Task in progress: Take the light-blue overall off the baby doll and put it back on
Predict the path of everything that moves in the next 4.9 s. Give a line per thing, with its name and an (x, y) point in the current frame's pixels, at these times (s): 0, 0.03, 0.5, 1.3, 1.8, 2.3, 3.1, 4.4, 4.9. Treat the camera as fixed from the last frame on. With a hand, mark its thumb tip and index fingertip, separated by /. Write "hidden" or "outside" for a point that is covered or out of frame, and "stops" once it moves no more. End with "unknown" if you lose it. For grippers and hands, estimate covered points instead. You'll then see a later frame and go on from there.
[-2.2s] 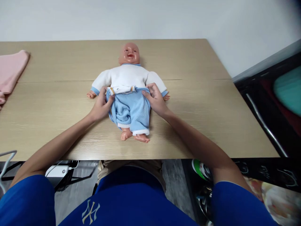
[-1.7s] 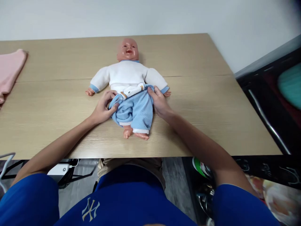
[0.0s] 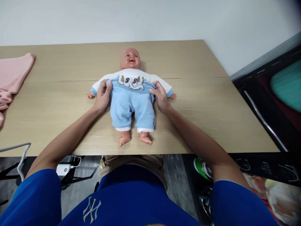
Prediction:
baby doll in white top: (131, 89) (131, 89) (131, 89) (131, 89) (131, 89) (131, 89) (126, 90) (124, 91) (125, 92)
light-blue overall: (132, 100) (132, 100) (132, 100) (133, 100) (132, 101) (131, 105) (132, 106) (128, 105) (128, 106)
left hand: (111, 83)/(112, 87) (111, 83)/(112, 87) (116, 86)/(113, 90) (112, 86)/(112, 88) (106, 83)/(107, 88) (109, 87)/(108, 89) (107, 93)/(105, 92) (101, 75)/(102, 84) (109, 74)/(107, 78)
right hand: (148, 86)/(150, 88) (148, 86)/(151, 87) (145, 87)/(146, 90) (150, 84)/(148, 86) (150, 84)/(151, 85) (129, 75)/(125, 70) (110, 80)/(99, 74) (114, 83)/(116, 78) (118, 79)/(123, 75)

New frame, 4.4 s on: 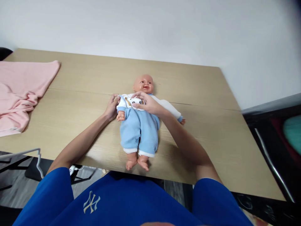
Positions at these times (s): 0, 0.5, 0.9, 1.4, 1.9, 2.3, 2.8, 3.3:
left hand: (120, 95)/(118, 99) (127, 93)/(123, 95) unknown
right hand: (132, 106)/(133, 98) (136, 102)/(140, 97) (141, 99)/(144, 96) (142, 99)/(146, 96) (142, 104)/(146, 98) (150, 103)/(151, 101) (170, 121)/(175, 111) (177, 112)/(184, 103)

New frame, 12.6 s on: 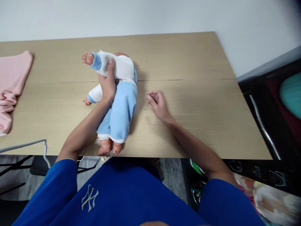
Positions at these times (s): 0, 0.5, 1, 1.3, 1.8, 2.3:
baby doll in white top: (121, 91) (129, 100) (130, 98) (132, 97) (135, 212) (126, 176)
light-blue overall: (121, 108) (127, 110) (128, 109) (132, 111) outside (147, 166)
left hand: (112, 58)/(111, 56) (123, 88)/(118, 79) (119, 86)/(116, 90) (115, 91)/(111, 89) unknown

